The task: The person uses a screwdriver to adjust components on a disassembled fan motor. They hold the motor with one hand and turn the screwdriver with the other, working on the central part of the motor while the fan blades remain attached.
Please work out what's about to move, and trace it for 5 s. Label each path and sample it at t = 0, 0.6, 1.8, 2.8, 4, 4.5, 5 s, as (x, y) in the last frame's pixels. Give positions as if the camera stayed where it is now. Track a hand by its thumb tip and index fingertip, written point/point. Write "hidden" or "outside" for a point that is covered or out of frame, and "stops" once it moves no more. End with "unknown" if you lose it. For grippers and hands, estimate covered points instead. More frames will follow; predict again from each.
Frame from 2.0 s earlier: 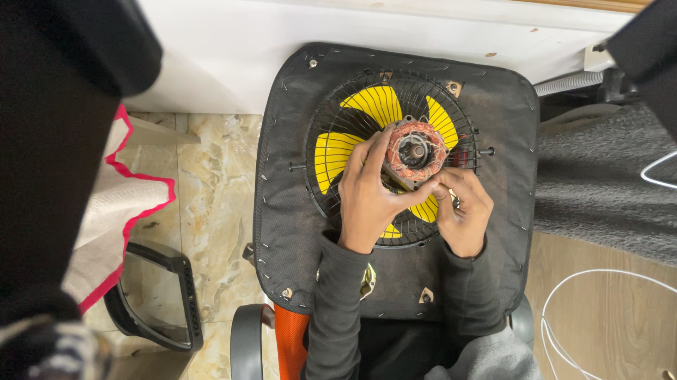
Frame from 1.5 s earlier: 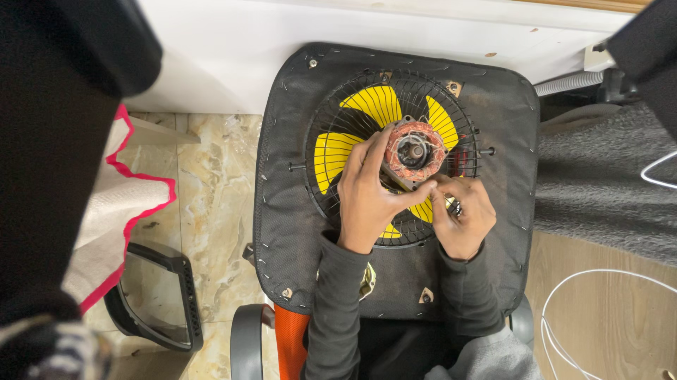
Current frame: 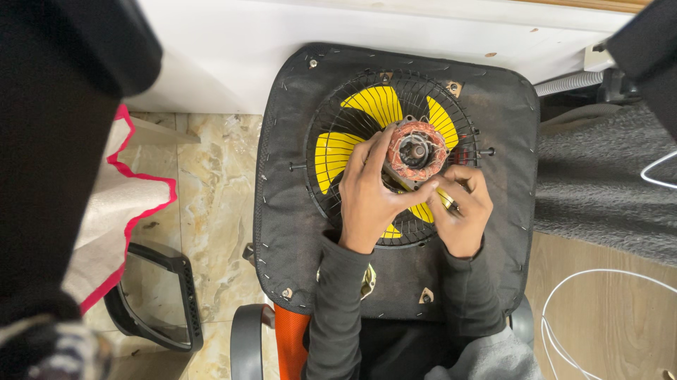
left hand: (433, 182)/(392, 126) (432, 181)/(391, 126) (432, 182)/(392, 127) (431, 203)/(395, 123) (430, 187)/(400, 150) (435, 178)/(395, 129) (434, 183)/(386, 136)
right hand: (428, 191)/(434, 179) (428, 188)/(434, 177) (426, 188)/(445, 174) (463, 179)/(461, 177) (485, 149)/(485, 148) (469, 173)/(474, 169) (478, 153)/(481, 151)

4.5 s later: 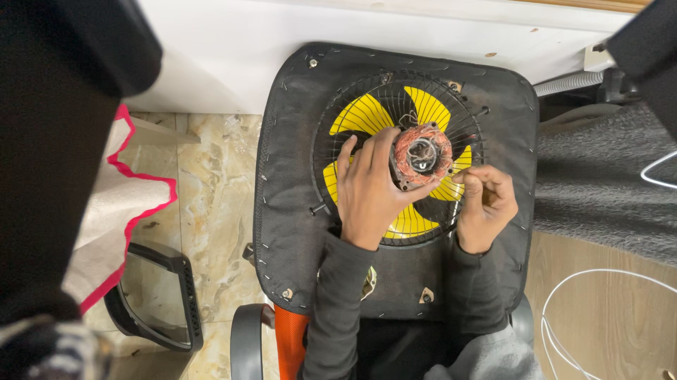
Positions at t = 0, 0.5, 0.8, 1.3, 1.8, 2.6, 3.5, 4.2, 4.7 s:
fan with yellow blades, black wire guard and exposed motor: (407, 158) (402, 162) stops
left hand: (435, 180)/(395, 131) (434, 185)/(386, 138) (420, 191)/(381, 135) (431, 189)/(383, 136) (433, 188)/(382, 137) (435, 186)/(383, 139) stops
right hand: (469, 174)/(474, 170) (478, 155)/(481, 153) (457, 188)/(458, 182) (433, 199)/(445, 197) (427, 196)/(432, 188) (439, 197)/(442, 190) (455, 180)/(459, 173) (424, 197)/(429, 188) (494, 165)/(500, 157)

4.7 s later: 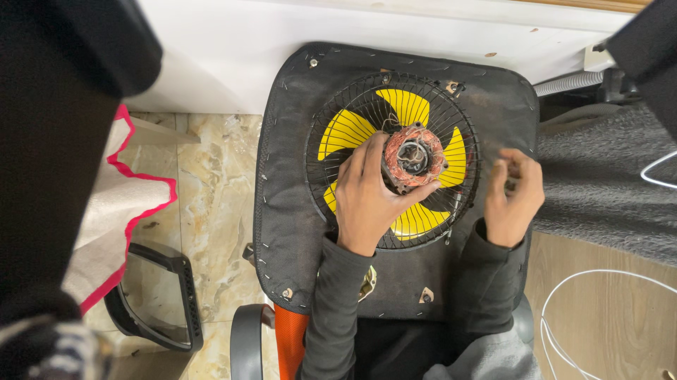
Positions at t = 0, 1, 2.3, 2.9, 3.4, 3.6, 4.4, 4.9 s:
screwdriver with red and black handle: hidden (540, 170) (540, 174) (555, 180) (547, 181) (566, 188) (470, 180) (470, 178)
right hand: (496, 163)/(502, 155) (559, 175)/(579, 152) (555, 180)/(587, 161) (568, 190)/(604, 173) (561, 189)/(597, 172) (588, 190)/(612, 172) (474, 171)/(484, 153) (439, 182)/(449, 167)

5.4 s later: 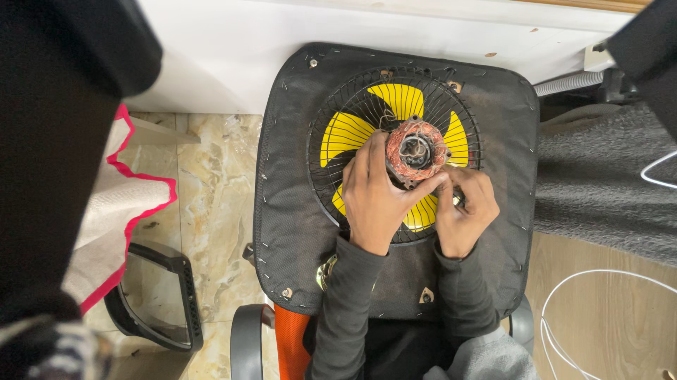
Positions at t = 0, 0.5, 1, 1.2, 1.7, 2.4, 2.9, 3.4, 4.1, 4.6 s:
right hand: (445, 177)/(451, 170) (435, 194)/(436, 182) (435, 198)/(430, 184) (432, 196)/(430, 183) (434, 201)/(430, 183) (428, 201)/(430, 187) (427, 196)/(432, 178) (430, 183)/(436, 178) (435, 182)/(441, 178) (425, 192)/(434, 179)

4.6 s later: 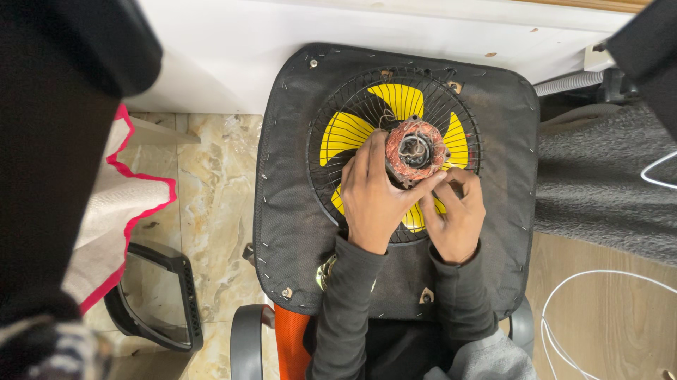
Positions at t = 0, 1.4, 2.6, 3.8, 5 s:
right hand: (425, 193)/(434, 180) (426, 194)/(430, 184) (441, 203)/(433, 182) (434, 204)/(426, 186) (438, 189)/(447, 173)

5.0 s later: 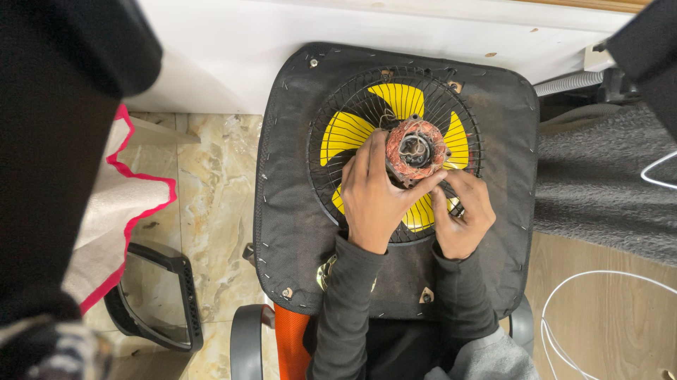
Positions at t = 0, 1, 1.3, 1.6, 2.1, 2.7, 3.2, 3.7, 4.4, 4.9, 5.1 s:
right hand: (438, 189)/(448, 173) (446, 185)/(447, 179) (439, 186)/(441, 181) (436, 187)/(442, 184) (434, 183)/(439, 176) (439, 194)/(432, 183) (441, 194)/(432, 182) (429, 188)/(438, 183) (425, 195)/(428, 181) (440, 188)/(449, 181) (444, 183)/(459, 170)

